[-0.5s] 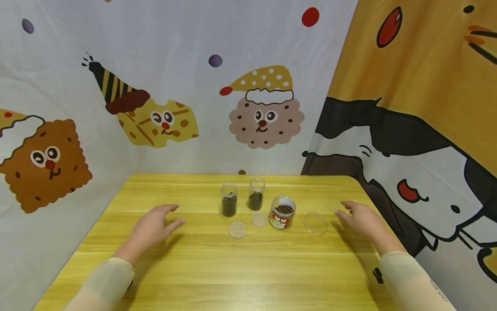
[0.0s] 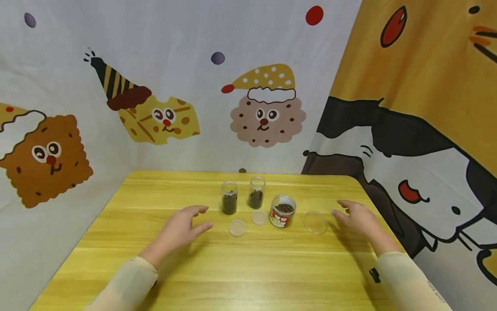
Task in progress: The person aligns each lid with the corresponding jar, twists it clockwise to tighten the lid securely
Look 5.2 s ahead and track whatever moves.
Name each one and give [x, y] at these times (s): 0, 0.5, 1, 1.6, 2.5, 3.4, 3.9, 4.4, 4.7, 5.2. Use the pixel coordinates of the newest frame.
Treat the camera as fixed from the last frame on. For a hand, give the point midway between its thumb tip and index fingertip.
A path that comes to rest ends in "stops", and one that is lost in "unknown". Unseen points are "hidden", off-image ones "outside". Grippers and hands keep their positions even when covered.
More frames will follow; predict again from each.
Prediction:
left hand: [210, 217] [232, 222] [254, 221] [262, 222] [276, 209] [286, 209] stops
right hand: [336, 207] [334, 209] [327, 210] [325, 211] [318, 216] [313, 221] stops

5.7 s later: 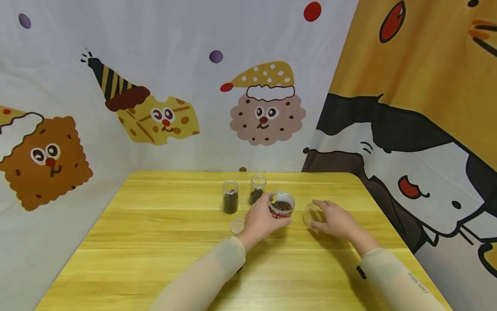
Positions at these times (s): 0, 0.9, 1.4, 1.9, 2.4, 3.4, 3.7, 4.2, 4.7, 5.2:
clear jar with red label: [281, 207] [241, 216] [226, 217] [221, 218] [222, 222] [229, 224] [231, 227] [235, 228] stops
large clear plastic lid: [313, 214] [308, 208] [299, 209] [290, 212] [284, 214] [255, 222] [250, 225] [247, 225] stops
left hand: [285, 206] [246, 217] [231, 216] [225, 219] [226, 222] [233, 224] [235, 226] [239, 228] stops
right hand: [314, 213] [306, 207] [297, 207] [284, 210] [278, 211] [252, 220] [247, 224] stops

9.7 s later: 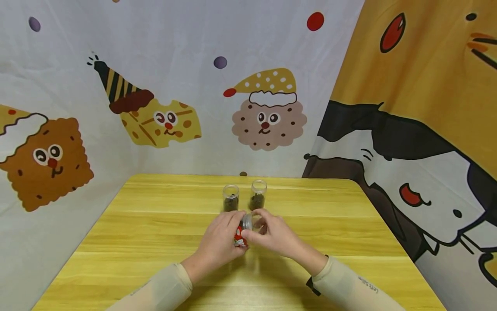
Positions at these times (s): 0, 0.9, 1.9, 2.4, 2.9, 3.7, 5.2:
right hand: [247, 224] [251, 225] [257, 227] [250, 237] [250, 235] [249, 233] [250, 228]

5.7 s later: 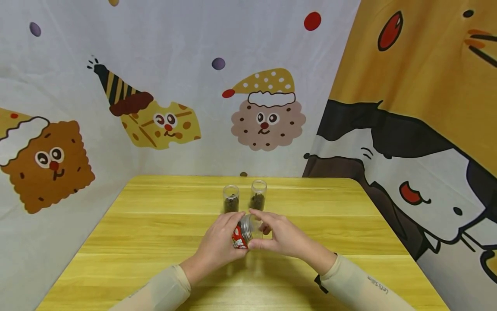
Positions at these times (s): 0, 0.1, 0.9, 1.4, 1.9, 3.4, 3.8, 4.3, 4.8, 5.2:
right hand: [250, 228] [251, 228] [251, 227] [252, 226] [251, 227] [249, 238] [250, 238] [249, 235] [249, 232] [250, 230]

